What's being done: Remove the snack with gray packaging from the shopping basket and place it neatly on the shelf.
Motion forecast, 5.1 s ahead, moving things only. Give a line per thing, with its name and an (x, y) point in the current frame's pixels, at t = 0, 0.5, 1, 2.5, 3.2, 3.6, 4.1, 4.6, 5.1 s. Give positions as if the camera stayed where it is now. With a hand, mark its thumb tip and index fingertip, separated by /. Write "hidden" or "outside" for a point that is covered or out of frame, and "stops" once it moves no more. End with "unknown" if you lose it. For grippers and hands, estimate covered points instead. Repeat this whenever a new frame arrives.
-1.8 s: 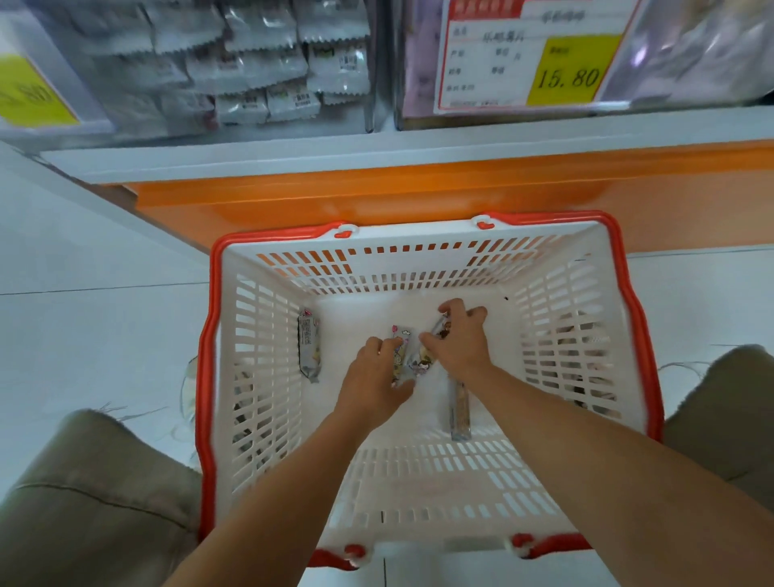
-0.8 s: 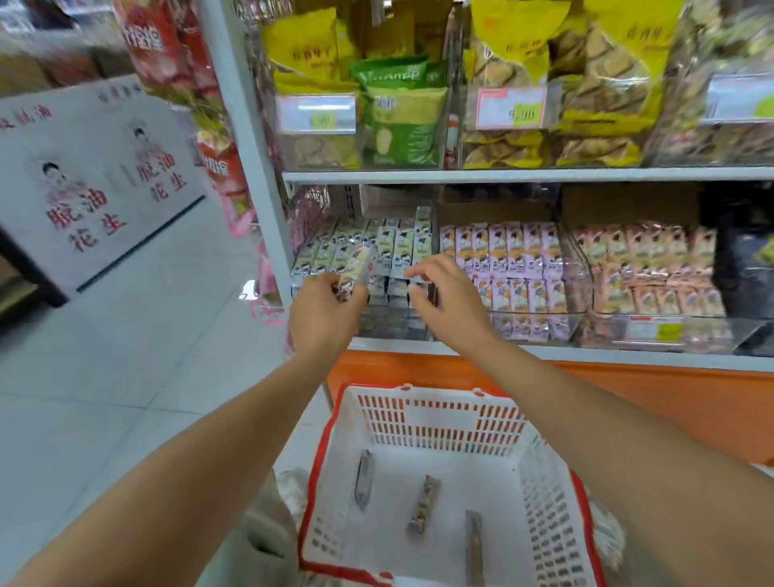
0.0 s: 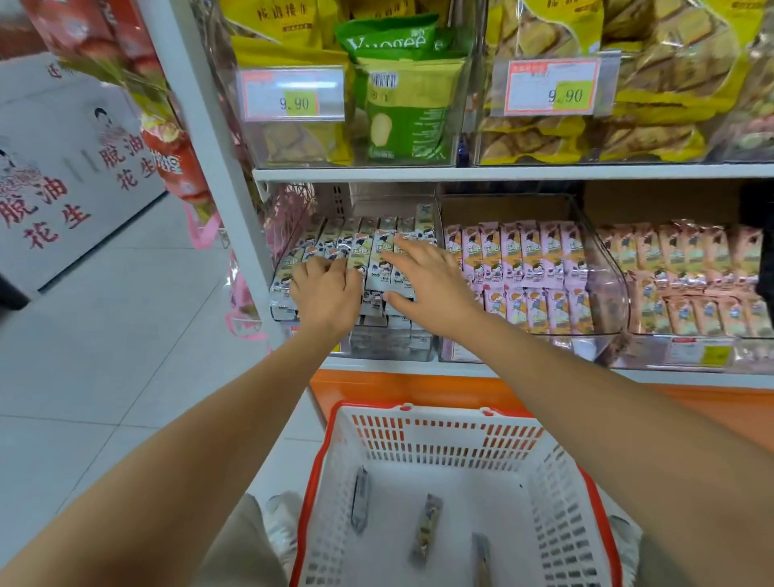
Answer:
gray snack packet: (426, 529) (426, 529) (426, 529) (338, 323) (332, 256) stops
gray snack packet: (360, 499) (360, 499) (360, 499) (360, 499) (360, 499) (360, 499) (360, 499) (359, 499) (382, 486)
left hand: (346, 264)/(345, 262) (406, 405)/(410, 392) (431, 544)/(430, 526) (332, 343)/(337, 305) (332, 269)/(320, 251) (328, 328)/(326, 311) (334, 488)/(326, 438) (334, 495)/(325, 447) (334, 496)/(325, 448)
right hand: (383, 289)/(382, 248) (451, 394)/(440, 388) (489, 529)/(487, 492) (403, 342)/(389, 337) (380, 297)/(373, 255) (396, 315)/(377, 293) (392, 455)/(381, 431) (359, 512)/(351, 477) (367, 526)/(373, 509)

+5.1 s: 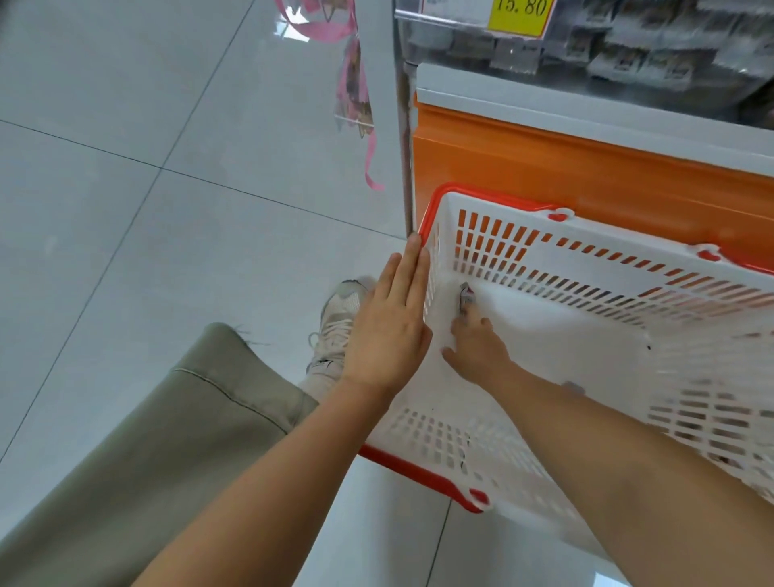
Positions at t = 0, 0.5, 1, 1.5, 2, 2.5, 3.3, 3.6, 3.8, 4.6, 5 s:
gray snack packet: (466, 305) (471, 321) (461, 341) (507, 282) (594, 174) outside outside stops
gray snack packet: (573, 390) (573, 390) (573, 390) (573, 390) (573, 390) (573, 390) (573, 390) (573, 390) (573, 390) (558, 402) (587, 348)
left hand: (423, 313)/(420, 251) (421, 310)/(421, 249) (432, 308)/(421, 247) (464, 262)/(484, 295) (553, 91)/(557, 153) outside outside (479, 239)/(484, 211) (495, 380)/(500, 333) (500, 386)/(501, 363) (565, 368)/(546, 362)
right hand: (444, 344)/(453, 328) (470, 352)/(486, 320) (476, 363)/(480, 341) (506, 305)/(525, 272) (559, 289)/(566, 132) unknown

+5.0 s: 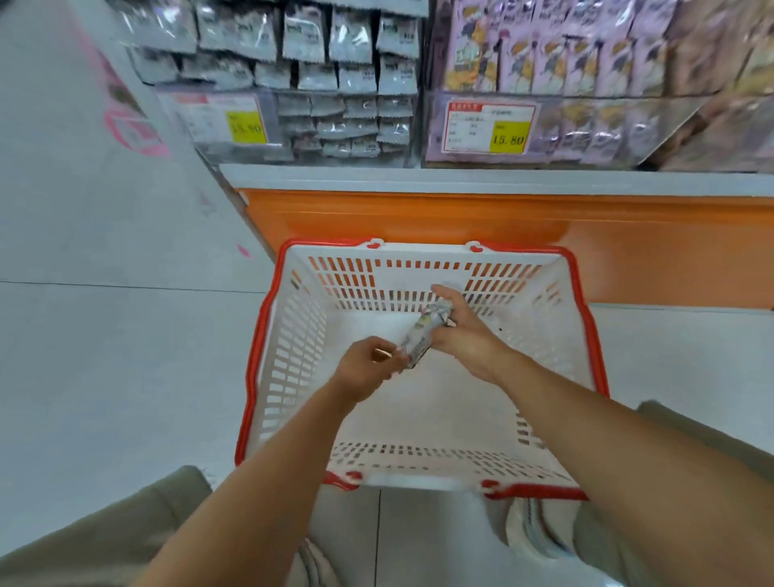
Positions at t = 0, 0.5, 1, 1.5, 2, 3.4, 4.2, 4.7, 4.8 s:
gray snack packet: (422, 334) (322, 296) (169, 126) outside outside outside stops
left hand: (409, 354)/(399, 355) (274, 305)/(274, 287) (80, 77)/(116, 48) outside (118, 36)/outside outside (482, 61)/outside (490, 48)/(490, 3) (502, 50)/(507, 1)
right hand: (426, 338)/(426, 290) (333, 296)/(351, 265) (210, 183)/(157, 104) outside outside outside (566, 37)/outside (585, 78)/(578, 52) (606, 63)/(596, 31)

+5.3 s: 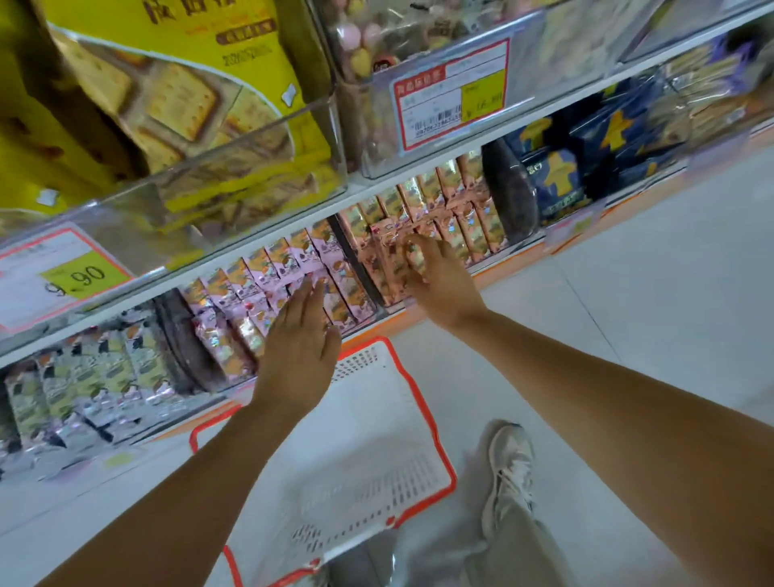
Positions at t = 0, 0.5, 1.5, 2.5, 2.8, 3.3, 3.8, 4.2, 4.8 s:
left hand: (335, 318)/(320, 280) (383, 311)/(349, 259) (371, 322)/(354, 261) (404, 263)/(392, 215) (424, 254)/(420, 197) (429, 250)/(427, 192) (425, 254)/(424, 193) (424, 250)/(404, 196) (422, 249)/(402, 215)
right hand: (408, 267)/(409, 233) (389, 260)/(401, 222) (391, 284)/(376, 237) (466, 241)/(445, 187) (468, 223)/(458, 164) (467, 199)/(451, 146) (476, 192)/(465, 160) (455, 218)/(452, 158) (454, 239)/(434, 195)

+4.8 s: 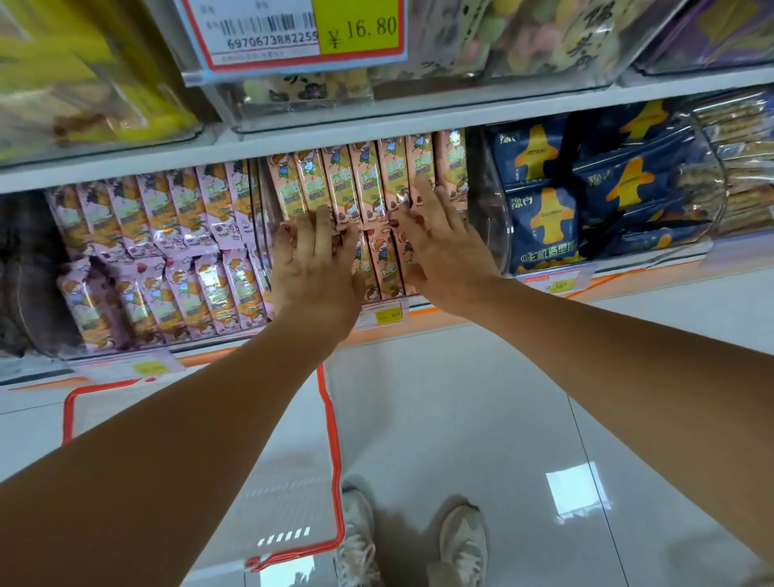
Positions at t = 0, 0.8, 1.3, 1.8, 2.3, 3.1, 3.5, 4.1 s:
left hand: (362, 260)/(352, 214) (307, 308)/(273, 242) (268, 328)/(233, 265) (98, 413)/(30, 346) outside outside outside outside
right hand: (409, 260)/(399, 201) (357, 276)/(338, 242) (290, 281)/(292, 239) (135, 319)/(103, 288) outside outside outside outside

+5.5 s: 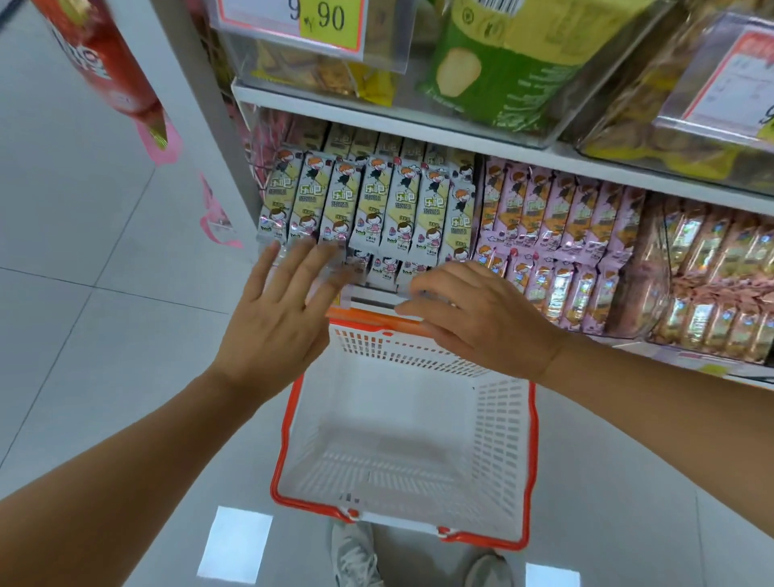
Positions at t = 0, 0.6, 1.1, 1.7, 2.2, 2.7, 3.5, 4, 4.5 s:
left hand: (323, 307)/(335, 260) (363, 256)/(372, 197) (368, 280)/(356, 202) (342, 266)/(341, 200) (340, 270)/(333, 197) (350, 266)/(335, 197) (369, 264)/(352, 191) (389, 261)/(381, 190) (401, 258)/(396, 194)
right hand: (426, 307)/(403, 295) (409, 287)/(405, 202) (395, 297)/(400, 209) (387, 272)/(386, 205) (378, 275)/(378, 194) (382, 265)/(382, 201) (413, 251)/(448, 183) (437, 213)/(469, 165) (435, 193)/(449, 156)

